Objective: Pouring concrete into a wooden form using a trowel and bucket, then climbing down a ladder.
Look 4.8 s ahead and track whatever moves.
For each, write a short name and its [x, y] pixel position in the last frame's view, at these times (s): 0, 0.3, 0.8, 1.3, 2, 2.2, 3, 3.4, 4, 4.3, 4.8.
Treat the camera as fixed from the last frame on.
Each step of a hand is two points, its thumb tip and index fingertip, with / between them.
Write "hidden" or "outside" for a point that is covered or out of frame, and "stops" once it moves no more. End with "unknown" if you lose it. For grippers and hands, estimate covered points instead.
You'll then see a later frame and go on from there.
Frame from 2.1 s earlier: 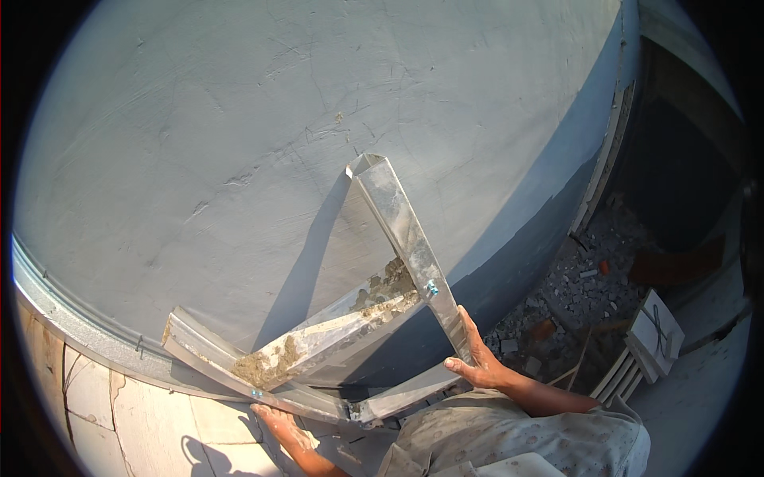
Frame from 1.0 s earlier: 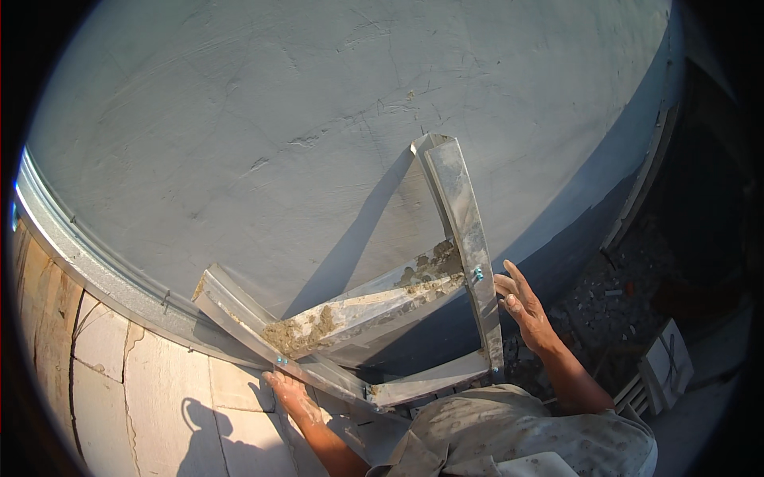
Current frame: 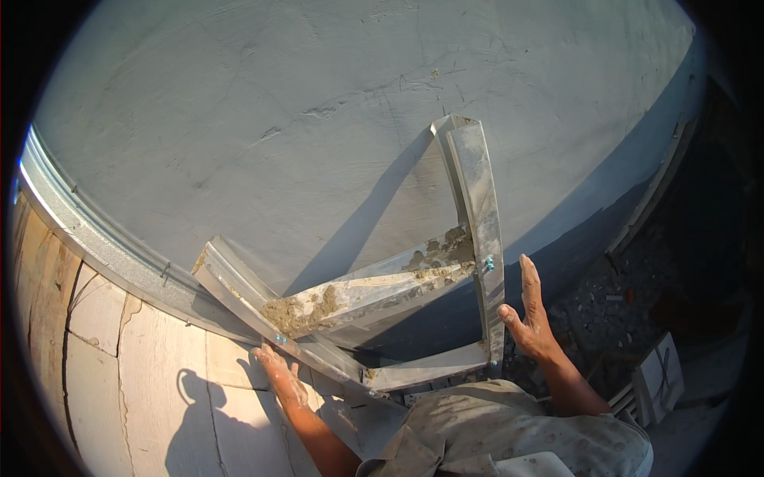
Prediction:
left hand: [255, 351]/[261, 341] [255, 352]/[271, 341] [271, 347]/[277, 340] [290, 356]/[299, 351] [266, 352]/[268, 346] unknown
right hand: [498, 311]/[527, 256] [508, 305]/[521, 262] [523, 311]/[507, 270] [491, 298]/[500, 247] [497, 326]/[502, 284] [488, 327]/[500, 278] [480, 316]/[490, 274] [473, 300]/[504, 250] [504, 251]/[510, 235] [503, 248]/[512, 233] [498, 256]/[505, 226]

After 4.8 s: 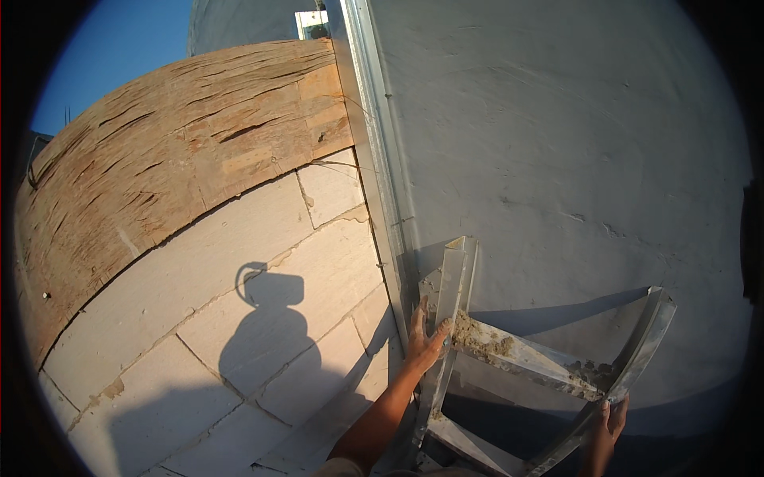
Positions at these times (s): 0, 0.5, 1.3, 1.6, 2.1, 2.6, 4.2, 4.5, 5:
left hand: [445, 320]/[426, 298] [400, 284]/[397, 266] [475, 315]/[470, 303] [469, 311]/[467, 302] [466, 309]/[462, 304] [461, 304]/[460, 304] [464, 305]/[460, 309] [459, 302]/[452, 316] [456, 301]/[451, 294]
right hand: [608, 406]/[625, 390] [644, 385]/[667, 368] [611, 405]/[644, 380] [621, 404]/[646, 388] [603, 417]/[643, 390] [622, 410]/[641, 379] [619, 422]/[639, 396] [611, 416]/[641, 391] [603, 422]/[639, 389]

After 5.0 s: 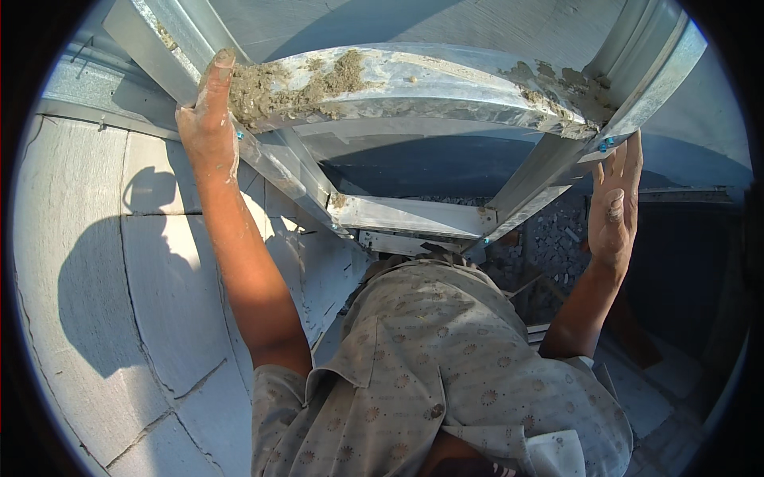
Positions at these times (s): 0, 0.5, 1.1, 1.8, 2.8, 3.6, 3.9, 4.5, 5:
left hand: [222, 62]/[225, 56] [219, 63]/[219, 57] [218, 66]/[213, 55] [213, 69]/[218, 70] [215, 65]/[215, 53] [205, 62]/[209, 53] [208, 77]/[205, 51] [213, 60]/[214, 58] [213, 59]/[207, 55]
right hand: [618, 199]/[632, 127] [662, 194]/[641, 121] [662, 183]/[643, 113] [648, 182]/[638, 119] [653, 187]/[637, 125] [617, 199]/[630, 125] [634, 183]/[626, 121] [627, 195]/[632, 124] [609, 215]/[626, 123]

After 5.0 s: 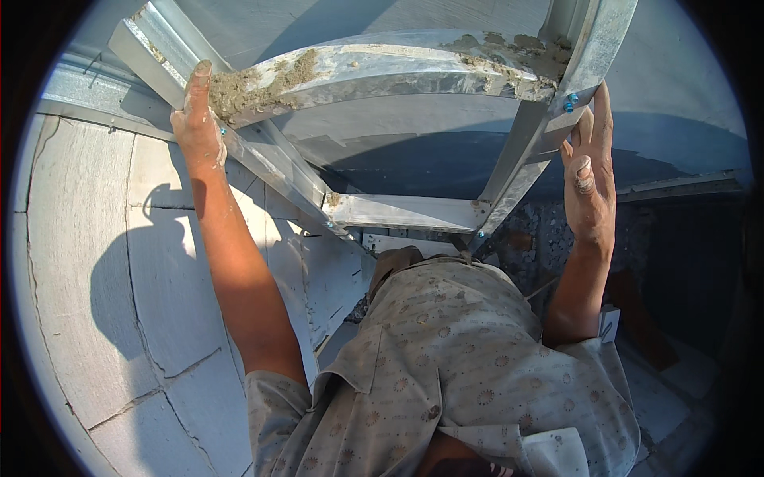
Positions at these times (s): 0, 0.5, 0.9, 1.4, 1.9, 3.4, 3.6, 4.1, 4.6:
orange bucket with wire handle: hidden hidden hidden hidden hidden hidden hidden [549, 214] [541, 237]
left hand: [201, 72]/[200, 70] [201, 72]/[207, 71] [202, 72]/[202, 70] [202, 72]/[203, 72] [200, 70]/[205, 72] [299, 30]/[291, 44] [331, 33]/[301, 67] [303, 15]/[283, 44] [214, 27]/[214, 10]
right hand: [573, 167]/[595, 82] [605, 160]/[596, 71] [599, 147]/[600, 74] [572, 175]/[597, 90] [603, 164]/[589, 75] [532, 225]/[533, 228] [519, 267]/[517, 268] [529, 248]/[523, 246] [531, 245]/[530, 247]

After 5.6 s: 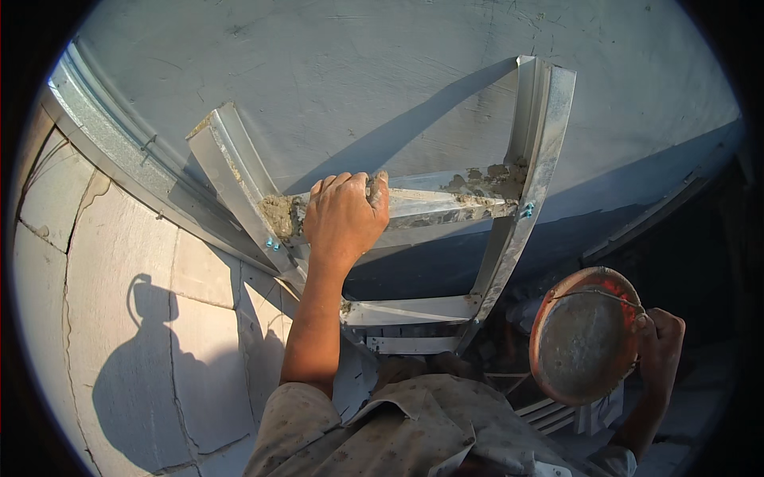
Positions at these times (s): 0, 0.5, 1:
orange bucket with wire handle: [585, 337] [460, 178] [342, 172]
left hand: [379, 178]/[361, 189] [211, 263]/[194, 181] [283, 258]/[264, 202]

